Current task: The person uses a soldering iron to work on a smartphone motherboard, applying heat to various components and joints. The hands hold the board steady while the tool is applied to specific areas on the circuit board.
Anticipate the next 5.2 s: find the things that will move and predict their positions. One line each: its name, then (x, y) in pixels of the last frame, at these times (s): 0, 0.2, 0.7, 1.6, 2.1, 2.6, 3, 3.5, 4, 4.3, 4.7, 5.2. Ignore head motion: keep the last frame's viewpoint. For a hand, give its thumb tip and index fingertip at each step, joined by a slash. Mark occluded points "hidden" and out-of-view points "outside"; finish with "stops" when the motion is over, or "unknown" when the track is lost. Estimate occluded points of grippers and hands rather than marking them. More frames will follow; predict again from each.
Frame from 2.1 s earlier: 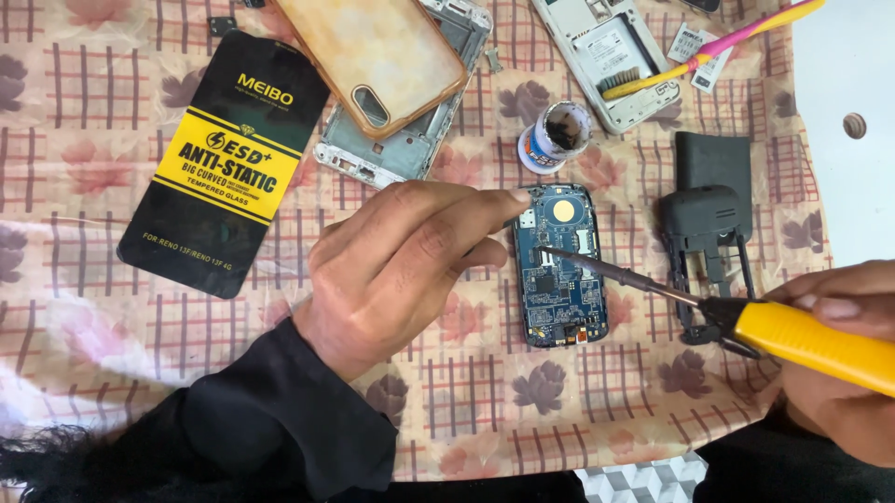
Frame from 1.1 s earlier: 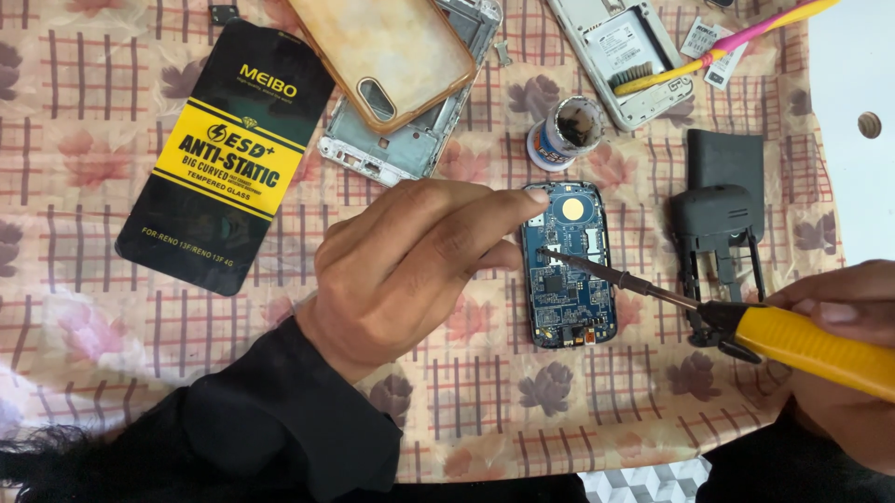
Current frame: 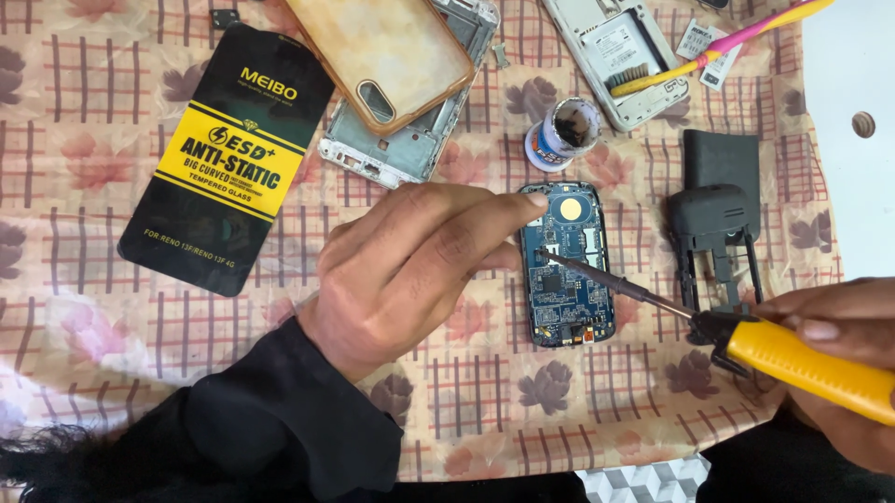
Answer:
yellow-handled soldering iron: (741, 341) (759, 343) (747, 339) (740, 351) (772, 349) (755, 346) (748, 355) (733, 390) (758, 358) (751, 365) (748, 358) (738, 355)
left hand: (522, 239)/(530, 197) (519, 243)/(531, 199) (523, 252)/(546, 206) (519, 248)/(542, 203) (523, 256)/(548, 203) (527, 248)/(546, 196) (532, 250)/(547, 198) (529, 250)/(548, 198) (537, 253)/(552, 200) (529, 248)/(550, 194) (528, 254)/(550, 203) (522, 242)/(536, 196)
right hand: (799, 370)/(803, 335) (783, 353)/(813, 323) (785, 324)/(755, 328) (867, 361)/(799, 331) (815, 348)/(784, 331) (806, 379)/(784, 351) (794, 397)/(780, 360) (775, 449)/(746, 394) (774, 361)/(770, 347) (767, 348)/(760, 330) (761, 350)/(746, 364) (781, 360)/(738, 385)

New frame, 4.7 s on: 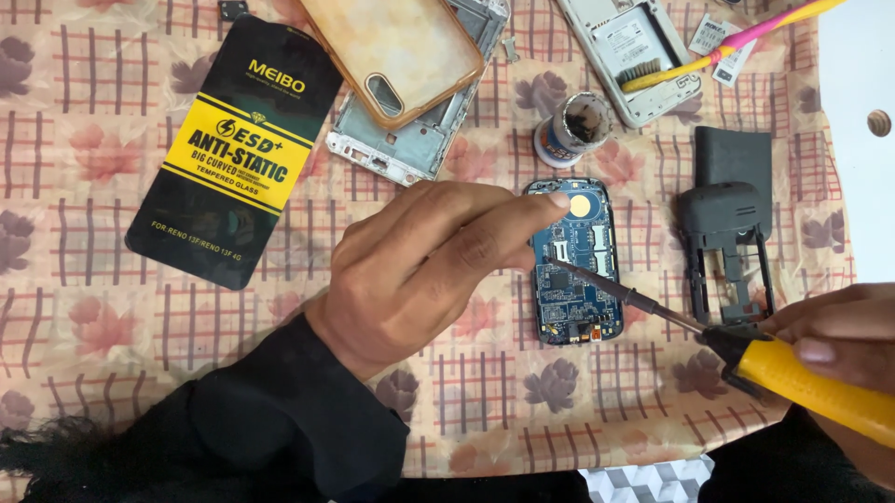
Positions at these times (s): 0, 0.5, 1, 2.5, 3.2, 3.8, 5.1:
yellow-handled soldering iron: (754, 359) (743, 356) (742, 349) (810, 338) (733, 195) (793, 187) (772, 340)
left hand: (534, 251)/(558, 199) (528, 239)/(544, 192) (521, 241)/(540, 196) (530, 236)/(546, 191) (525, 236)/(544, 192) (529, 228)/(549, 184) (524, 232)/(539, 185)
right hand: (767, 352)/(751, 365) (787, 362)/(743, 387) (774, 351)/(761, 338) (794, 333)/(784, 314) (831, 227)/(826, 228) (821, 242)/(828, 229) (780, 319)/(763, 337)

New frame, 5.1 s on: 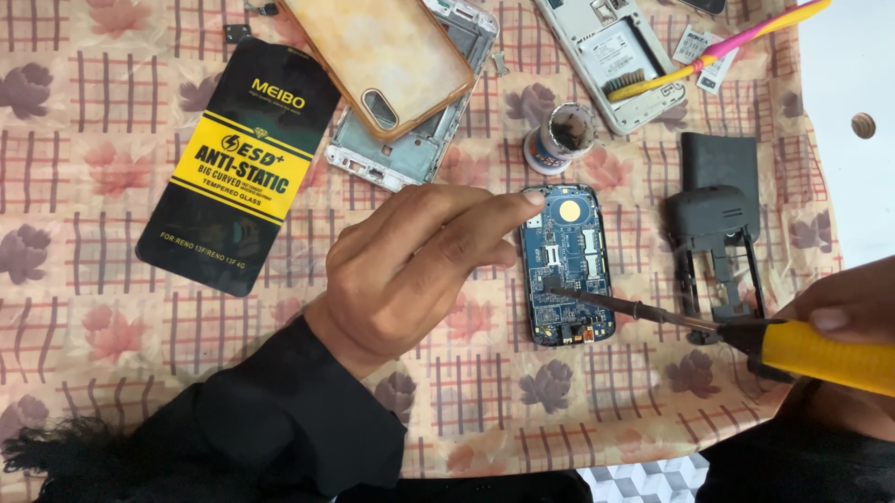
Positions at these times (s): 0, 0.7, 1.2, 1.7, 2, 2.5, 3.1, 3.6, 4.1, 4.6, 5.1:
yellow-handled soldering iron: (776, 344) (770, 338) (759, 332) (759, 341) (759, 341) (778, 339) (769, 341) (767, 343) (767, 339) (756, 350) (760, 346)
right hand: (782, 322)/(767, 341) (777, 322)/(769, 349) (774, 314)/(766, 343) (771, 300)/(751, 309) (765, 309)/(747, 322) (768, 311)/(753, 323) (768, 320)/(758, 330) (768, 321)/(759, 332) (769, 322)/(760, 333) (768, 337)/(763, 351) (766, 325)/(749, 337)

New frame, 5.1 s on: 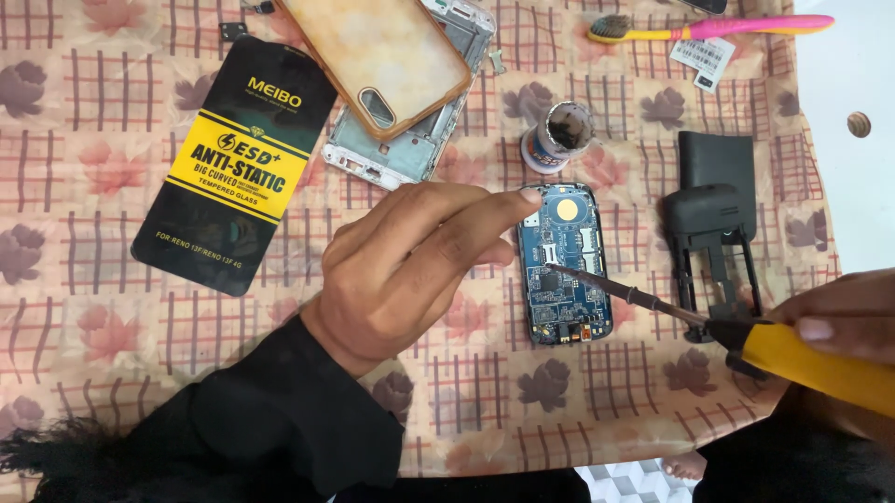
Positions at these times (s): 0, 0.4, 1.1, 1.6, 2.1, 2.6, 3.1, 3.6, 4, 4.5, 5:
yellow-handled soldering iron: (757, 344) (743, 342) (759, 343) (753, 337) (736, 314) (709, 281) (717, 295) stops
left hand: (513, 237)/(526, 193) (515, 241)/(527, 193) (519, 242)/(535, 193) (519, 235)/(538, 188) (515, 219)/(529, 180) (519, 235)/(535, 193) (502, 235)/(514, 197) (509, 244)/(521, 197) (506, 238)/(517, 194) (509, 240)/(521, 199) (504, 247)/(524, 202)
right hand: (763, 323)/(747, 335) (764, 320)/(744, 343) (771, 312)/(775, 323) (778, 308)/(776, 314) (780, 352)/(787, 319) (801, 297)/(851, 277) (860, 357)/(871, 304) (878, 369)/(841, 319) (808, 346)/(849, 317) (753, 321)/(862, 306) (834, 336)/outside

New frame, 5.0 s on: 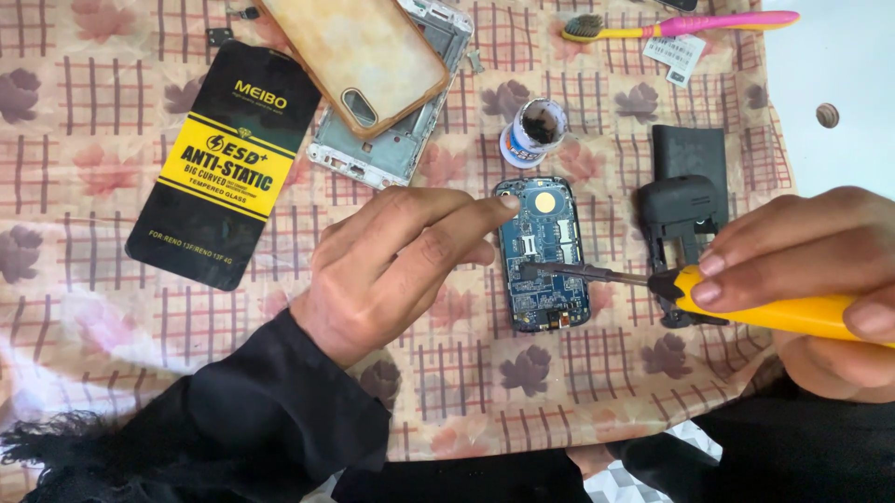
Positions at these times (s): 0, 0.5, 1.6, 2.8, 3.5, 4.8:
right hand: (801, 319)/(854, 295) (796, 324)/(848, 296) (786, 340)/(805, 310) (856, 318)/(730, 321) (753, 335)/(717, 320) (789, 323)/(737, 320)

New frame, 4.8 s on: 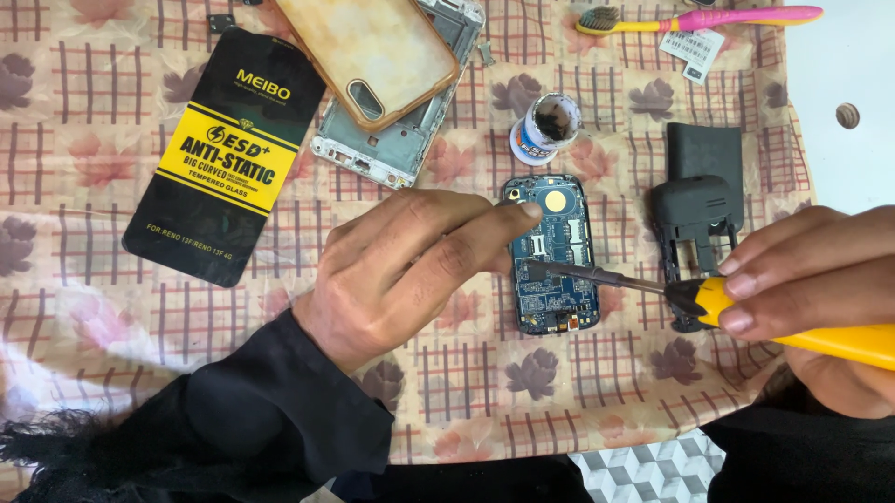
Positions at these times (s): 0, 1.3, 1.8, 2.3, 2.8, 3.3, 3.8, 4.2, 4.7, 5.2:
right hand: (804, 329)/(749, 324) (784, 341)/(797, 328) (732, 323)/(745, 319) (734, 333)/(742, 325) (746, 341)/(754, 333) (710, 325)/(742, 327) (726, 324)/(739, 323) (717, 315)/(740, 327) (743, 336)/(744, 327) (752, 368)/(757, 333)

